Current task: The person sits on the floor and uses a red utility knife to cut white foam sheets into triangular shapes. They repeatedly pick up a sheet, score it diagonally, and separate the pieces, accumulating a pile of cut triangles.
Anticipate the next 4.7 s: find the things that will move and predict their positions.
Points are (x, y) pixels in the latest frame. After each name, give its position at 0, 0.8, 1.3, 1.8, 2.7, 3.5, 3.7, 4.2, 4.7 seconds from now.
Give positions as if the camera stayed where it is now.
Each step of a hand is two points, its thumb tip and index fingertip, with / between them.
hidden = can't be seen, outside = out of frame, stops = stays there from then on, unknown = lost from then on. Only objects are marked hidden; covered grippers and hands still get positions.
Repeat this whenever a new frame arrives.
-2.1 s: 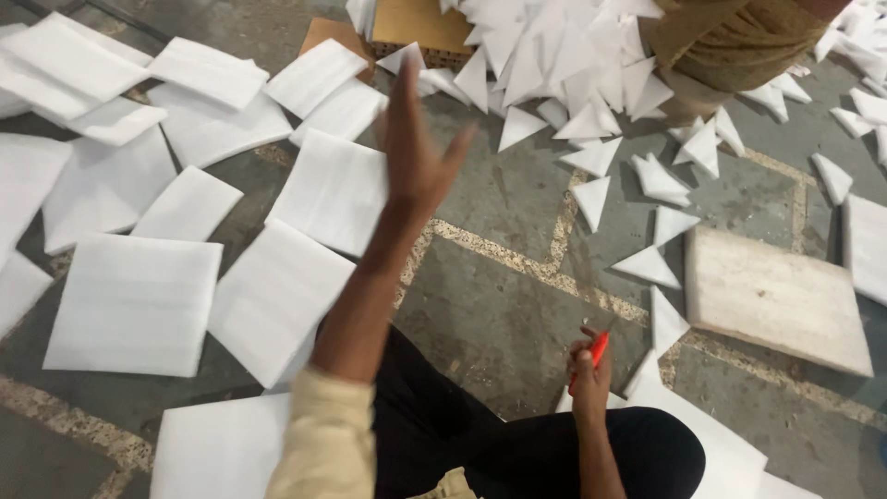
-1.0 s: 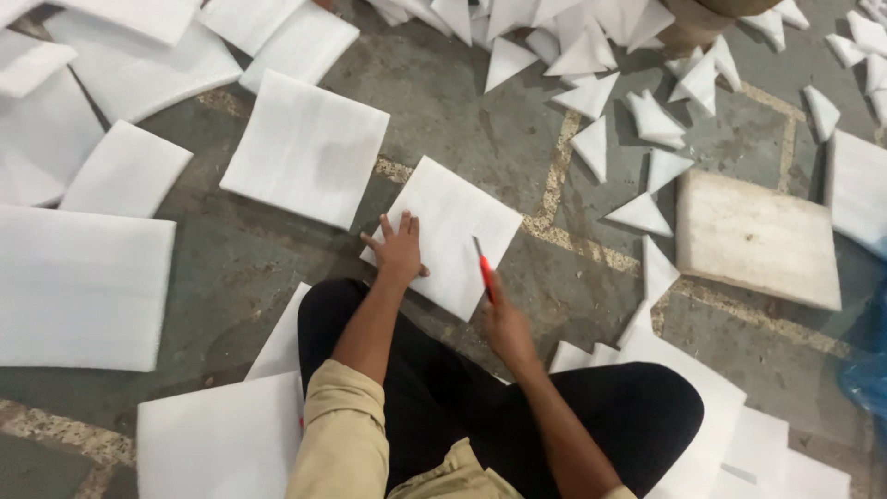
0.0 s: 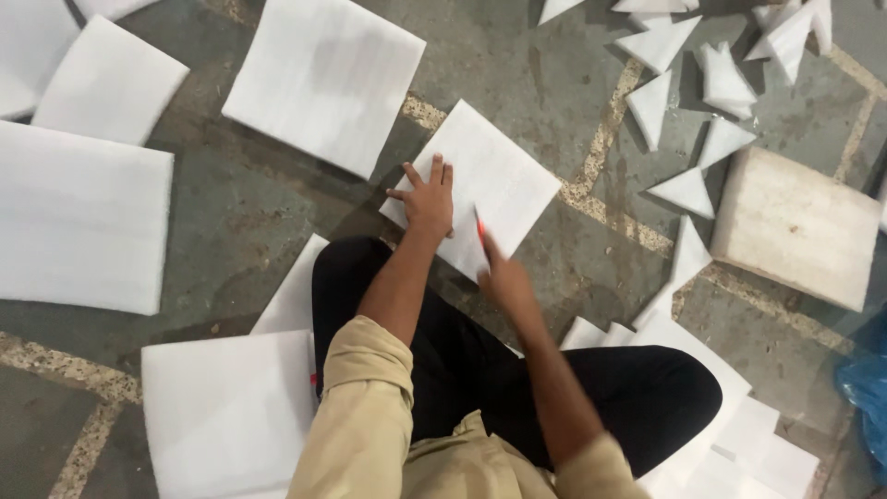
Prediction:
red utility knife: (484, 237) (492, 181) (483, 157) (496, 305) (471, 204) (500, 226) (500, 180) (494, 166) (529, 278)
square white foam sheet: (471, 191) (486, 206) (479, 191) (485, 195) (461, 185) (488, 215) (493, 212) (491, 204) (507, 223)
left hand: (448, 238)/(448, 164) (463, 252)/(454, 178) (459, 241)/(451, 171) (468, 241)/(445, 189) (456, 234)/(435, 161) (471, 251)/(465, 184) (475, 248)/(468, 179) (474, 239)/(468, 177) (478, 252)/(481, 205)
right hand: (485, 272)/(486, 231) (494, 220)/(498, 178) (487, 194)/(487, 156) (503, 340)/(505, 301) (482, 240)/(471, 198) (501, 263)/(509, 219) (500, 221)/(506, 176) (494, 204)/(498, 164) (532, 304)/(536, 290)

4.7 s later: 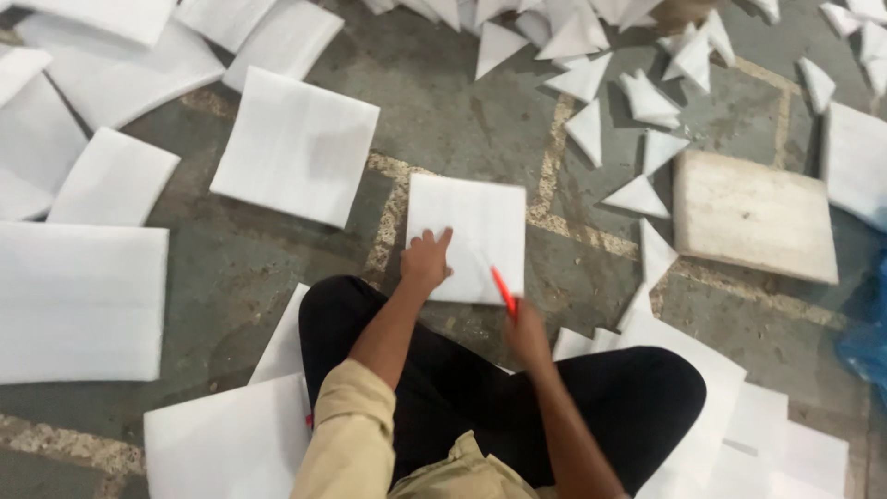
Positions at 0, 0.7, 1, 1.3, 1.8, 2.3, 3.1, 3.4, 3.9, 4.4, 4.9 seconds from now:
red utility knife: (503, 291) (491, 264) (508, 248) (481, 272) (477, 322) (551, 291) (560, 278) (550, 281) (550, 262) (457, 216) (436, 165)
square white foam sheet: (466, 238) (468, 255) (468, 247) (444, 267) (457, 337) (500, 326) outside hidden hidden hidden hidden
square white foam sheet: (295, 146) (295, 146) (295, 146) (295, 146) (295, 146) (295, 146) (295, 146) (291, 134) (458, 212) (443, 224) (447, 224)
left hand: (451, 274)/(446, 231) (471, 258)/(446, 241) (455, 245)/(449, 227) (416, 240)/(403, 220) (449, 356)/(450, 309) (482, 333)/(479, 278) (426, 65)/outside (350, 210)/(309, 155) (416, 247)/(422, 233) (434, 275)/(418, 207) (435, 279)/(421, 204)
right hand: (511, 315)/(512, 301) (489, 263)/(483, 267) (487, 263)/(486, 261) (463, 299)/(471, 274) (478, 359)/(471, 304) (536, 309)/(553, 285) (552, 285)/(551, 270) (537, 287)/(540, 272) (540, 289)/(546, 256) (459, 246)/(461, 209) (442, 188)/(438, 159)

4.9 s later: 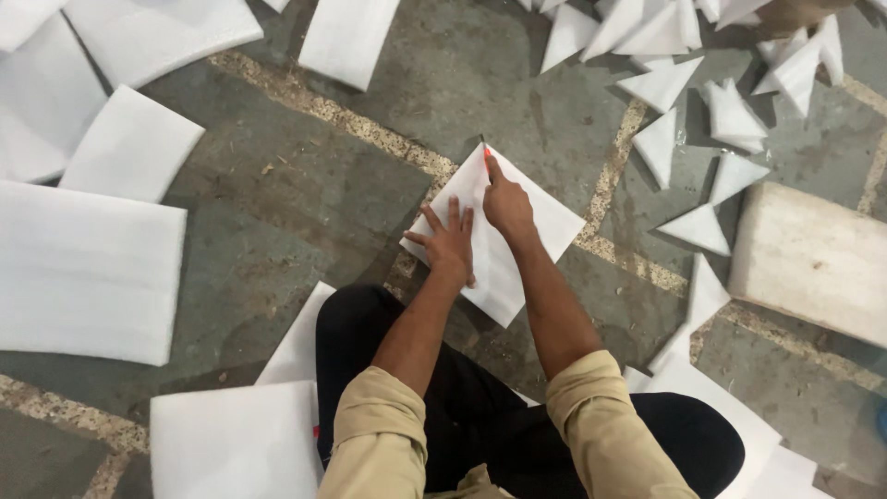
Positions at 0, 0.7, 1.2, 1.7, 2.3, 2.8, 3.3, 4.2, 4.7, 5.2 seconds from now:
red utility knife: (489, 162) (516, 343) (495, 203) (486, 189) (514, 300) (498, 196) (512, 349) (507, 197) (510, 337) (598, 257)
square white foam sheet: (493, 234) (489, 221) (492, 240) (482, 227) (499, 233) (493, 237) (497, 239) (505, 238) (500, 233) (536, 263)
left hand: (470, 288)/(468, 205) (479, 287)/(473, 226) (468, 278)/(465, 204) (465, 270)/(460, 196) (482, 269)/(464, 214) (481, 275)/(469, 209) (483, 271)/(470, 211) (484, 271)/(484, 209) (484, 260)/(478, 204) (484, 247)/(464, 221)
right hand: (491, 190)/(492, 156) (520, 382)/(524, 341) (494, 237)/(503, 199) (492, 220)/(490, 187) (514, 332)/(521, 296) (500, 221)/(503, 186) (520, 377)/(517, 339) (506, 225)/(513, 189) (516, 363)/(519, 329) (584, 275)/(592, 269)

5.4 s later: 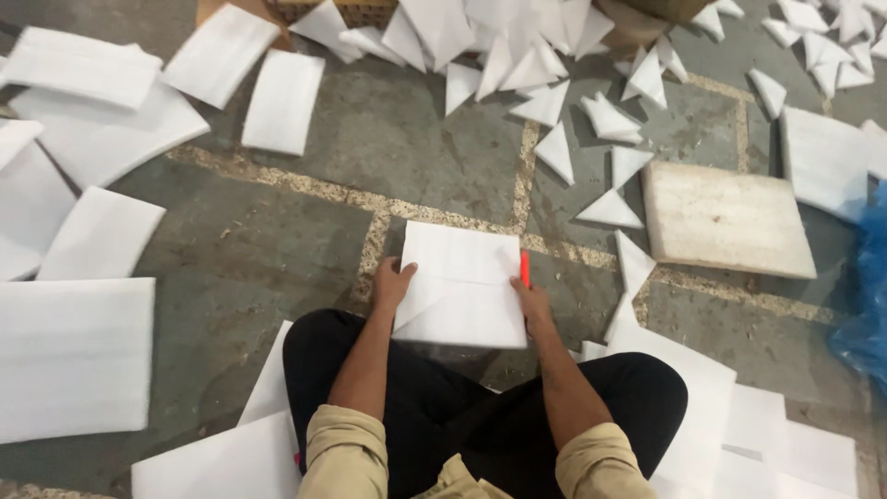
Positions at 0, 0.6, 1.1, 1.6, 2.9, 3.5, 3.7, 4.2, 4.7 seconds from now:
red utility knife: (524, 270) (477, 278) (478, 284) (467, 296) (466, 349) (534, 275) (533, 226) (503, 242) (531, 264)
square white foam sheet: (460, 284) (457, 292) (433, 287) (440, 298) (417, 328) (462, 339) (456, 279) (434, 270) (450, 251)
left hand: (418, 264)/(402, 256) (464, 284)/(446, 265) (428, 299)/(423, 282) (439, 306)/(429, 284) (408, 327)/(409, 317) (478, 349)/(468, 294) (474, 298)/(455, 258) (434, 286)/(438, 272) (448, 155)/(419, 115)
right hand: (511, 278)/(513, 285) (470, 290)/(469, 283) (475, 300)/(460, 298) (449, 327)/(453, 311) (467, 368)/(475, 347) (516, 280)/(516, 280) (514, 234)/(523, 233) (485, 257)/(489, 249) (517, 263)/(515, 258)

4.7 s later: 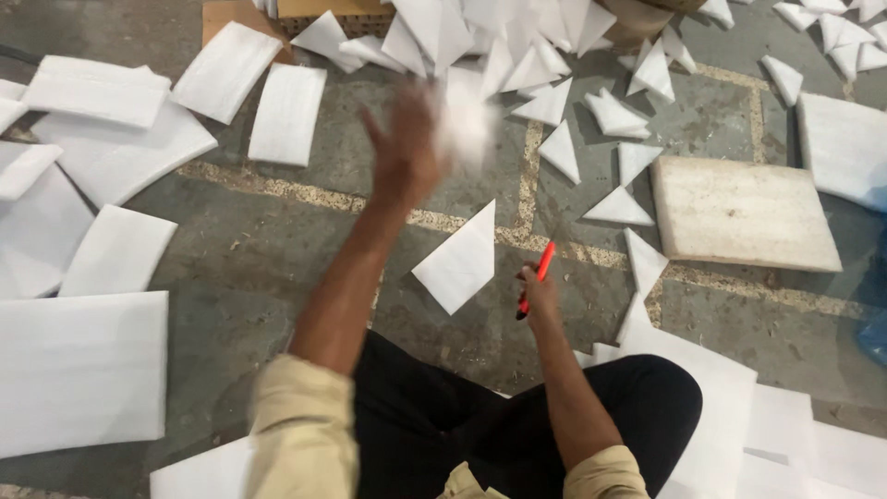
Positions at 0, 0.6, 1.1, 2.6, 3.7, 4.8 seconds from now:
red utility knife: (541, 270) (483, 258) (482, 299) (538, 255) (480, 290) (432, 272)
square white foam sheet: (457, 261) (465, 285) (444, 288) hidden hidden hidden
square white foam sheet: hidden hidden hidden (182, 386) (417, 273) (422, 274)
left hand: (444, 165)/(412, 127) (464, 297)/(433, 277) (425, 279)/(419, 280) (143, 467)/(119, 472) (422, 309)/(381, 268) (417, 310)/(397, 251)
right hand: (526, 270)/(524, 265) (468, 274)/(479, 265) (461, 314)/(470, 302) (521, 251)/(518, 241) (482, 312)/(488, 279) (438, 294)/(433, 266)

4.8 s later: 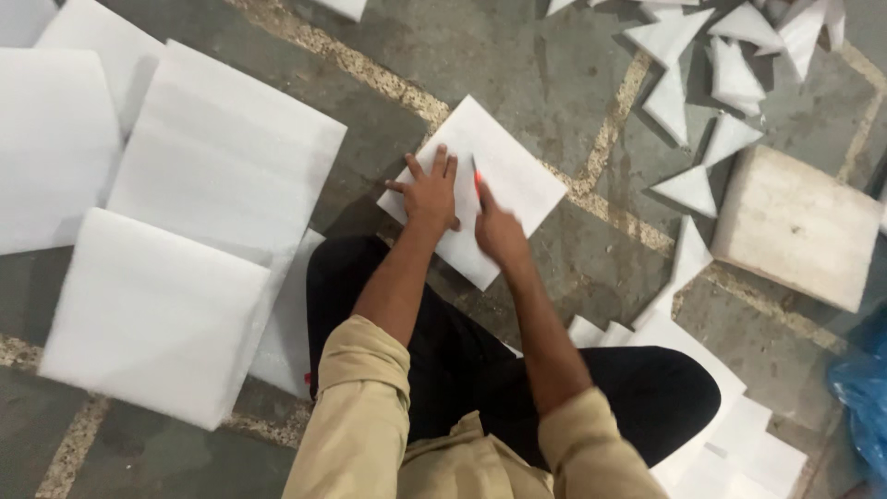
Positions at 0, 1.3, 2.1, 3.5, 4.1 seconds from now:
red utility knife: (481, 190) (479, 103) (499, 238) (501, 225) (497, 131)
square white foam sheet: (473, 191) (480, 178) (483, 178) (492, 178) (491, 172)
left hand: (456, 229)/(452, 154) (460, 225)/(457, 148) (470, 223)/(451, 167) (478, 222)/(471, 165) (478, 217)/(471, 150)
right hand: (480, 217)/(484, 183) (482, 133)/(482, 98) (497, 271)/(507, 234) (498, 256)/(510, 220) (497, 161)/(500, 128)

